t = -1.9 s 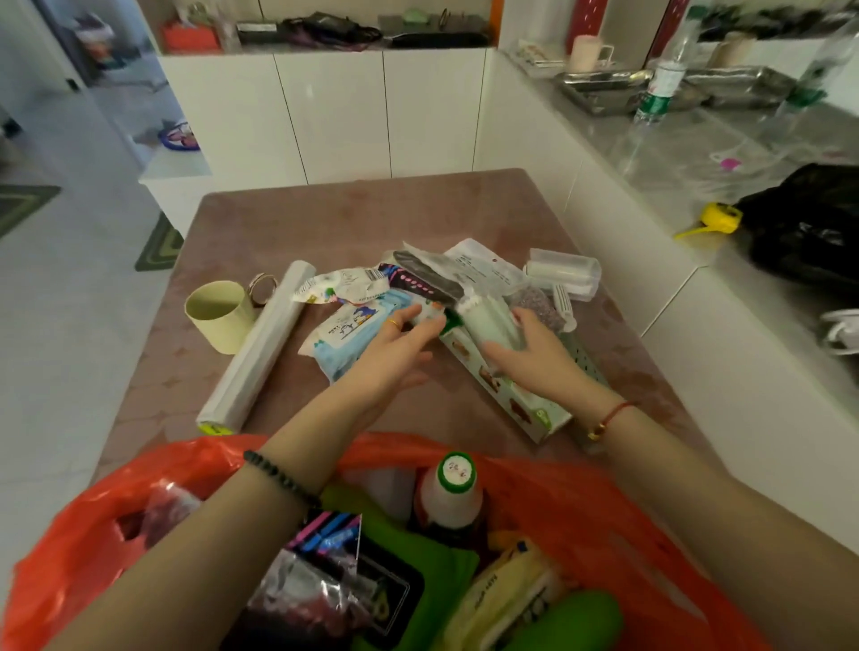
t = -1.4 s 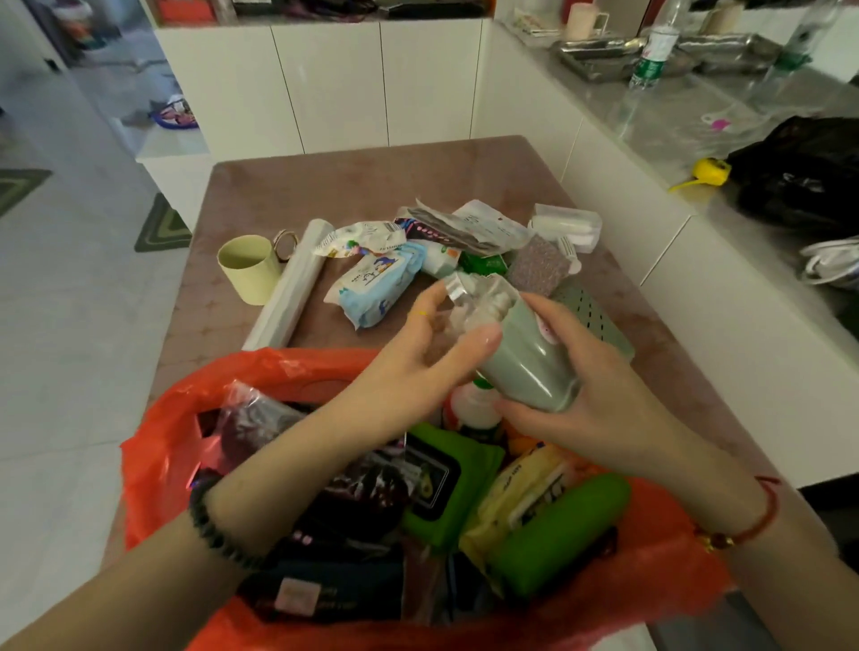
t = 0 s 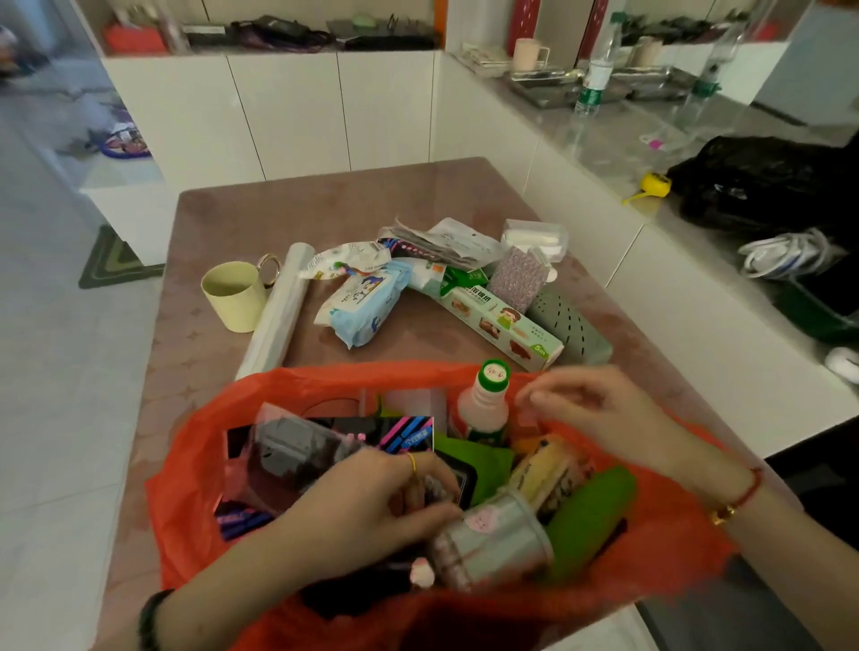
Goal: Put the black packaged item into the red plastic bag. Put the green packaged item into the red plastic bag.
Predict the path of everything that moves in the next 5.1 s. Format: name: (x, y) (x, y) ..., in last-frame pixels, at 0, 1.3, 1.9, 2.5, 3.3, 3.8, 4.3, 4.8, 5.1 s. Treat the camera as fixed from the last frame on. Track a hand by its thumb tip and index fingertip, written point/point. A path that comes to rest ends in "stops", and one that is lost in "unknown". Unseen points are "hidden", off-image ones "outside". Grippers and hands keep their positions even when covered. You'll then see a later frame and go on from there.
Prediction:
red plastic bag: (429, 503) (429, 503) (451, 482) (427, 478) (427, 478) (443, 470) (467, 454) (423, 426) (423, 426)
purple mat: (518, 278) (503, 279) (458, 446) (516, 458) stops
white printed pouch: (345, 260) (345, 260) (345, 260) (345, 260) (335, 263) (392, 208) (353, 423) (370, 413) (370, 413)
left hand: (465, 510)/(461, 491) (504, 295)/(495, 269) (416, 320)/(421, 324) (423, 304)/(415, 315) (354, 278)/(357, 269) (337, 342)/(336, 323) (328, 340)/(334, 329) (317, 290)/(323, 294) (336, 295)/(322, 299)
right hand: (527, 395)/(510, 400) (515, 266)/(530, 225) (481, 486)/(453, 448) (554, 343)/(542, 316) (362, 257)/(352, 244) (419, 188)/(417, 182) (405, 433)/(377, 420) (386, 269)/(385, 264) (366, 286)/(395, 299)

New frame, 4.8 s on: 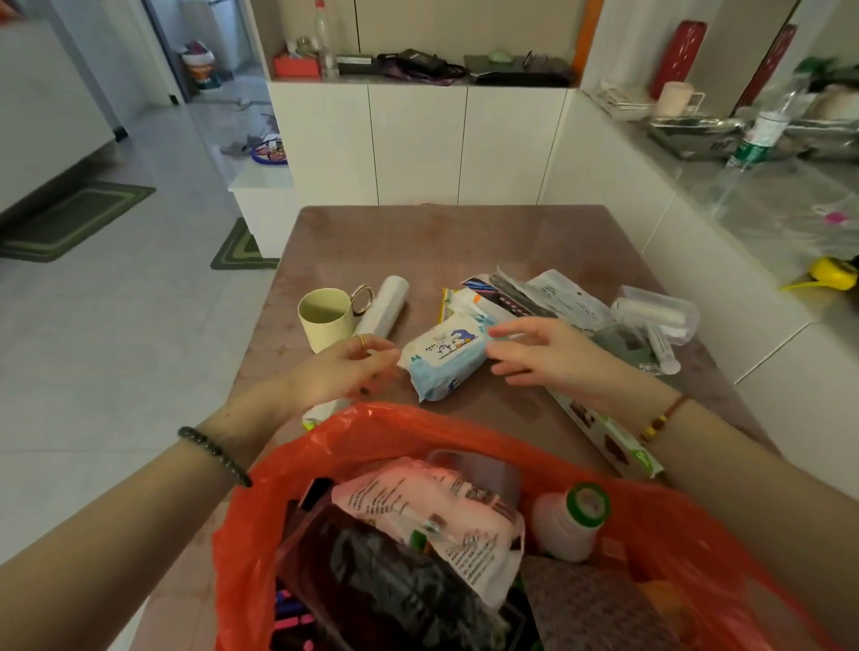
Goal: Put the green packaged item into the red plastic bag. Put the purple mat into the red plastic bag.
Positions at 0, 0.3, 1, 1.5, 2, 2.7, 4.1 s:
red plastic bag: (510, 550) (510, 550) (510, 550) (510, 550) (542, 643) (479, 562) (479, 562)
blue baby wipes pack: (447, 354) (451, 348) (492, 262) (611, 578) (372, 543) (375, 505) (375, 505)
left hand: (403, 350)/(408, 352) (421, 345)/(406, 342) (498, 315)/(502, 298) outside outside outside/(251, 597) (184, 327)/(197, 302)
right hand: (481, 345)/(480, 334) (453, 340)/(480, 355) (493, 247)/(500, 231) outside/(613, 529) (344, 587)/(384, 479) outside/(782, 637) outside

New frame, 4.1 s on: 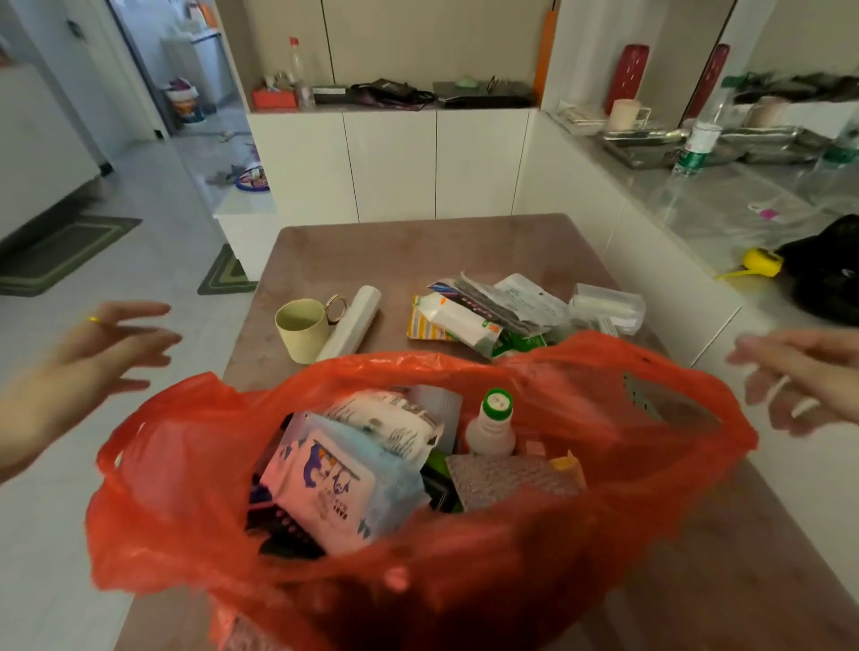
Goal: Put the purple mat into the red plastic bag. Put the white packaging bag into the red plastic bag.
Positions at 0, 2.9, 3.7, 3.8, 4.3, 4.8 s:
red plastic bag: (423, 503) (423, 503) (452, 530) (446, 539) (435, 529) (421, 444)
bunch of flat black, green and white packets: (490, 313) (386, 371) (362, 452) (354, 474) (335, 501) (335, 501)
left hand: (160, 325)/(172, 306) (254, 276)/(336, 339) (214, 367)/(213, 375) (205, 332)/(212, 360) (213, 311)/(228, 335) (348, 283)/(346, 286)
right hand: (803, 358)/(728, 383) (436, 318)/(429, 341) (376, 481)/(360, 420) (354, 494)/(351, 421) (373, 363)/(376, 341) (444, 308)/(462, 294)

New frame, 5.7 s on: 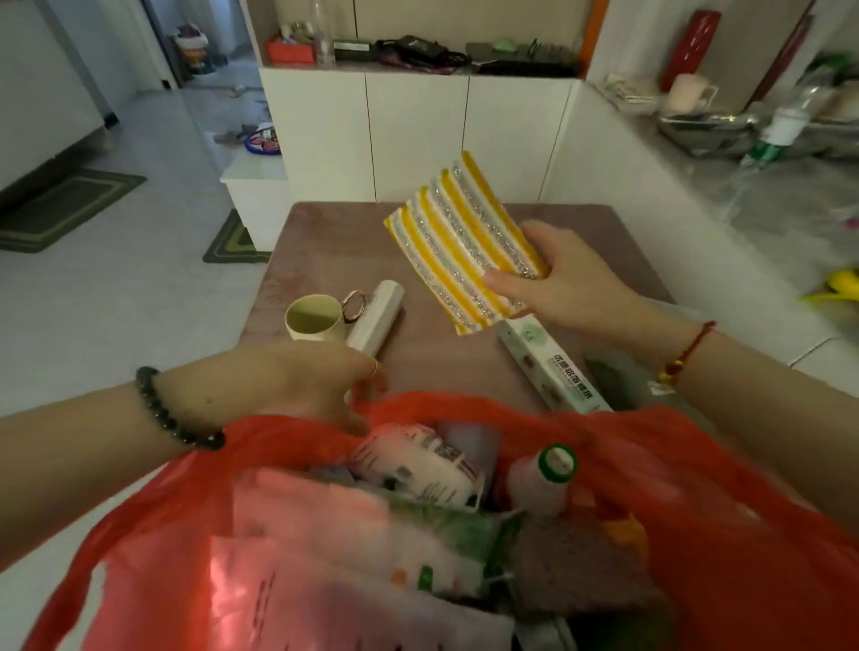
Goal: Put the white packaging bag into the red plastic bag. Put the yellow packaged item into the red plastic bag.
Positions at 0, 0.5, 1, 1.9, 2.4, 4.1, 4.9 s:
red plastic bag: (470, 537) (467, 540) (464, 544) (487, 546) (463, 573) (485, 508) (487, 566)
yellow striped sponge pack: (464, 244) (513, 532) (527, 533) stops
white lint roller: (667, 331) (667, 331) (667, 331) (766, 174) (453, 417) (456, 408) (456, 408)
long green foil box: (550, 366) (550, 366) (550, 366) (550, 366) (550, 366) (612, 264) (501, 493)
right hand: (480, 272)/(486, 252) outside/(515, 518) (734, 364)/(737, 338) (759, 316)/(767, 260) (529, 546)/(508, 482) (613, 309)/(631, 278) (499, 572)/(488, 470)

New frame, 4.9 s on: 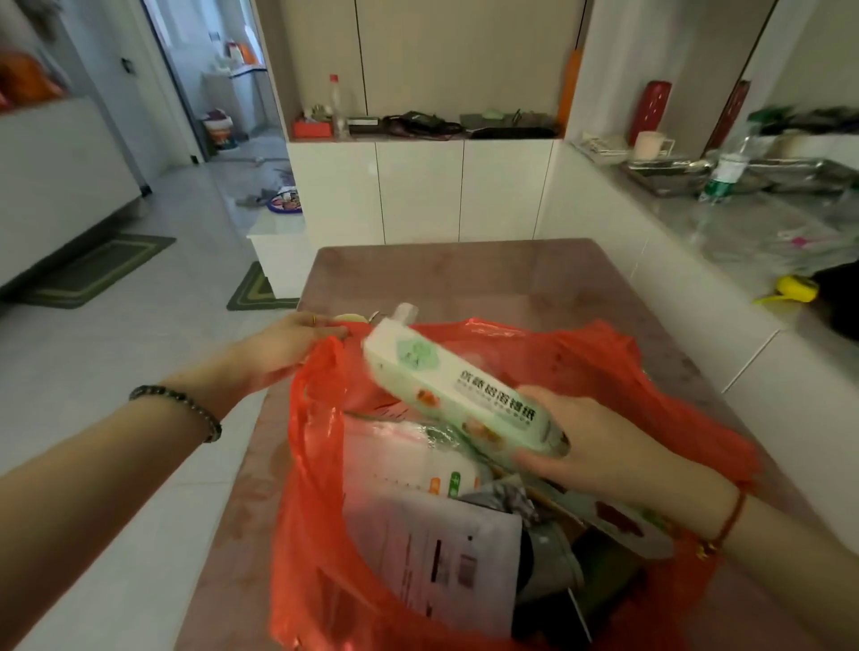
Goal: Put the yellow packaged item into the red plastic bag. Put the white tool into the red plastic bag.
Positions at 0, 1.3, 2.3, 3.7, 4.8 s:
red plastic bag: (497, 490) (510, 474) stops
long green foil box: (503, 430) (547, 463) stops
gray-green perforated holder: (658, 362) (658, 362) (668, 185) (493, 566) (493, 566)
pale yellow mug: (350, 319) (350, 319) (350, 319) (350, 319) (330, 332)
white plastic roll: (403, 314) (403, 314) (403, 314) (403, 314) (381, 368)
left hand: (346, 337)/(365, 346) (379, 276)/(378, 261) (667, 181)/(671, 210) (291, 356)/(306, 359) (334, 335)/(328, 335)
right hand: (503, 463)/(492, 402) (680, 300)/(661, 321) (664, 262)/(685, 159) (505, 440)/(467, 373) (392, 376)/(355, 368)

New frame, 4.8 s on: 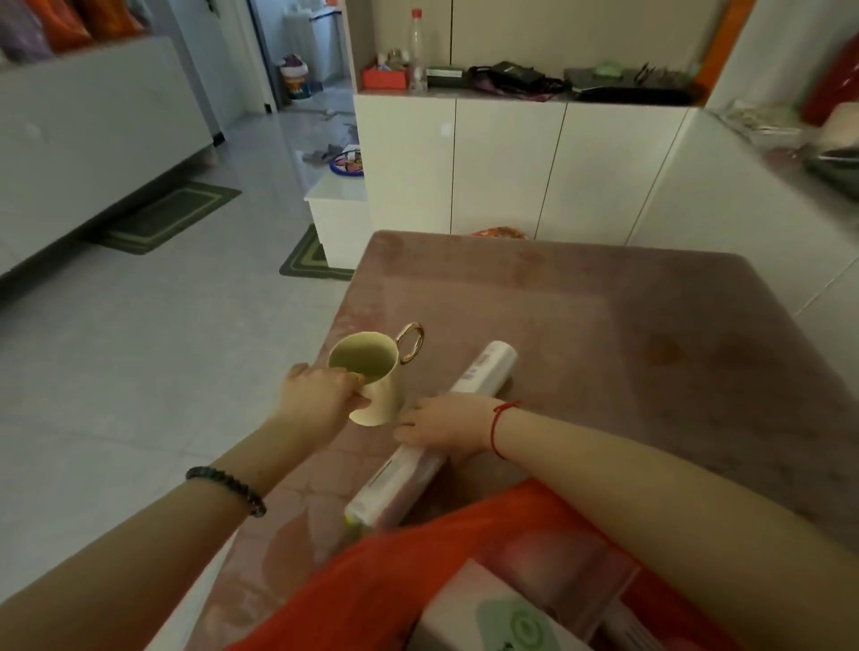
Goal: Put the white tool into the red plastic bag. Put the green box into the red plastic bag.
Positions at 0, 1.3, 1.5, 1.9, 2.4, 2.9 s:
red plastic bag: (497, 584) (497, 584) (497, 584) outside (551, 647) (547, 590)
pale yellow mug: (366, 377) outside outside stops
right hand: (446, 448)/(396, 428) outside unknown

